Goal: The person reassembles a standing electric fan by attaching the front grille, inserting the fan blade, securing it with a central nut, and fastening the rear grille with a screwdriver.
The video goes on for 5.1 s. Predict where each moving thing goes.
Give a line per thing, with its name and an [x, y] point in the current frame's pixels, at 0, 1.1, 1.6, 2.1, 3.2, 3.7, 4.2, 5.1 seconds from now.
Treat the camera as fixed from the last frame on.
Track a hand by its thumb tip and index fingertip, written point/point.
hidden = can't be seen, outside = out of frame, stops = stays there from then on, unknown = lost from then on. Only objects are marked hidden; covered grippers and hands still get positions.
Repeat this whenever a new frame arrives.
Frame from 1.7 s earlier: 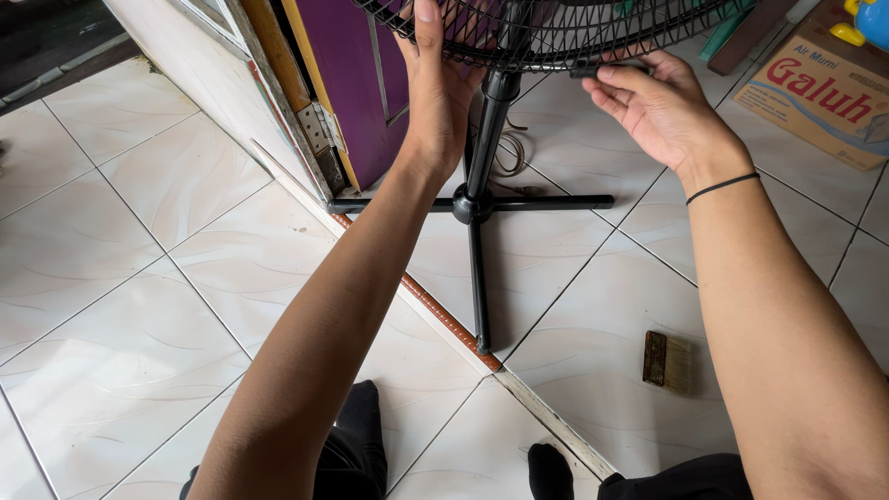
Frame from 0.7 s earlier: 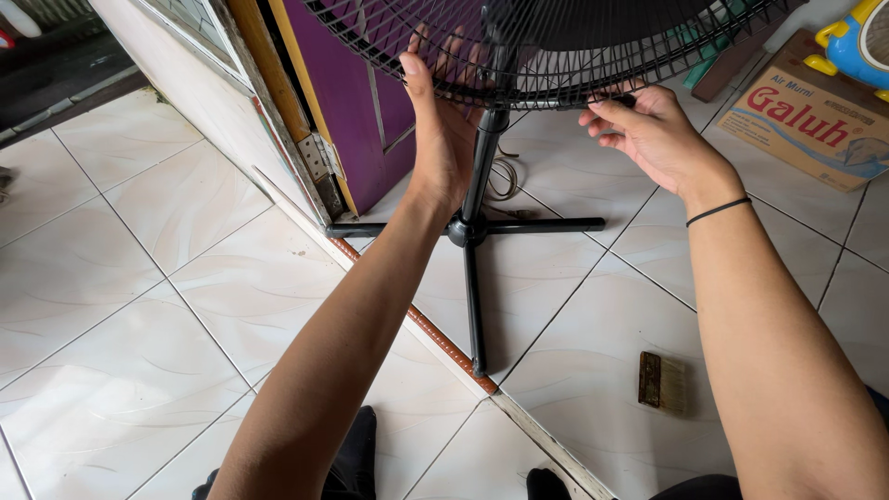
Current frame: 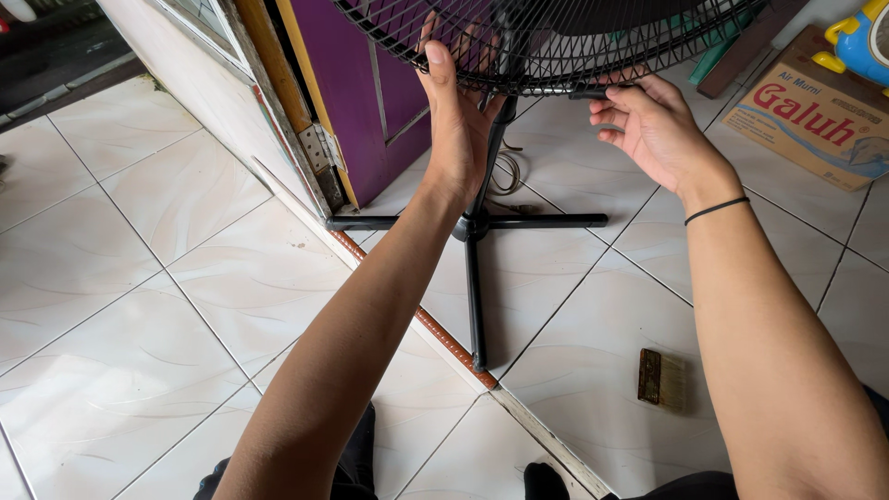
black-handled screwdriver: [585, 93] [586, 85] [576, 95] [573, 96] [573, 103] [579, 94] [568, 102] [570, 105]
left hand: [433, 68]/[433, 36] [436, 52]/[422, 21] [425, 47]/[432, 9] [417, 58]/[432, 32] [420, 62]/[431, 25] [423, 61]/[432, 24] [402, 63]/[430, 31] [410, 92]/[428, 69]
right hand: [612, 89]/[610, 88] [610, 82]/[606, 83] [609, 78]/[608, 103] [606, 88]/[600, 96] [600, 82]/[596, 106] [582, 94]/[584, 94] [587, 88]/[590, 110] [594, 91]/[598, 107]

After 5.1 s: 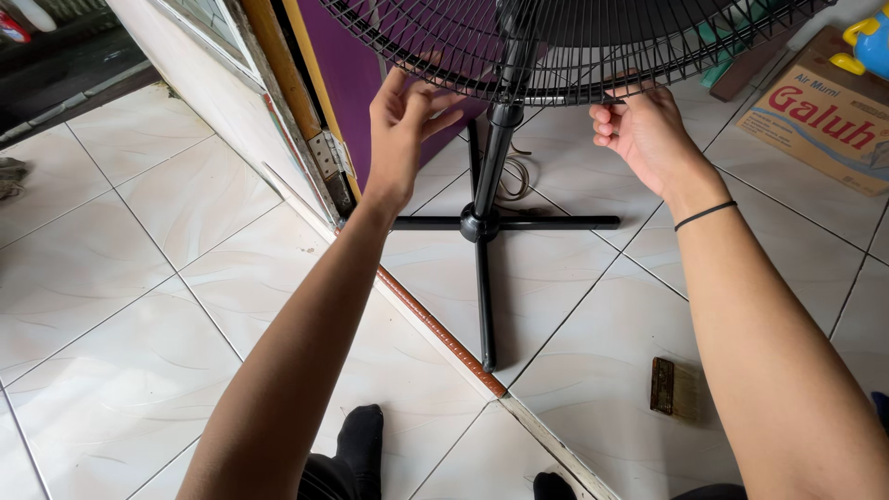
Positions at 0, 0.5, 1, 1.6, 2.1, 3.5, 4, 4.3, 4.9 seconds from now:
left hand: [418, 82]/[438, 58] [450, 70]/[459, 70] [457, 71]/[465, 75] [453, 76]/[463, 74] stops
right hand: [613, 82]/[616, 99] [616, 85]/[613, 112] [615, 91]/[616, 95] [599, 83]/[615, 102] [599, 81]/[610, 106] [608, 83]/[605, 103] [596, 100]/[604, 103] [601, 91]/[598, 118] [599, 95]/[602, 101]

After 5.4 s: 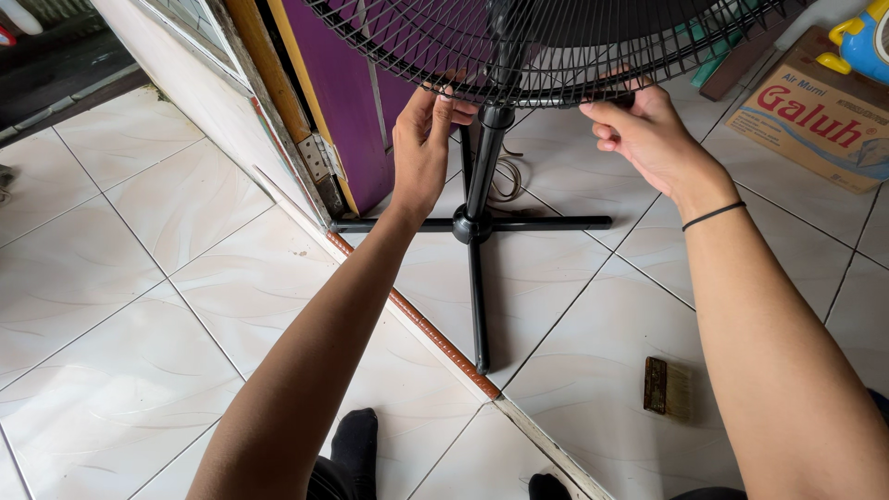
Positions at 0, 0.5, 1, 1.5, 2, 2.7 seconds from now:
right hand: [587, 105]/[598, 108] [593, 101]/[597, 130] [593, 106]/[589, 109] [590, 108]/[601, 119] [597, 97]/[598, 121] [593, 107]/[595, 128]

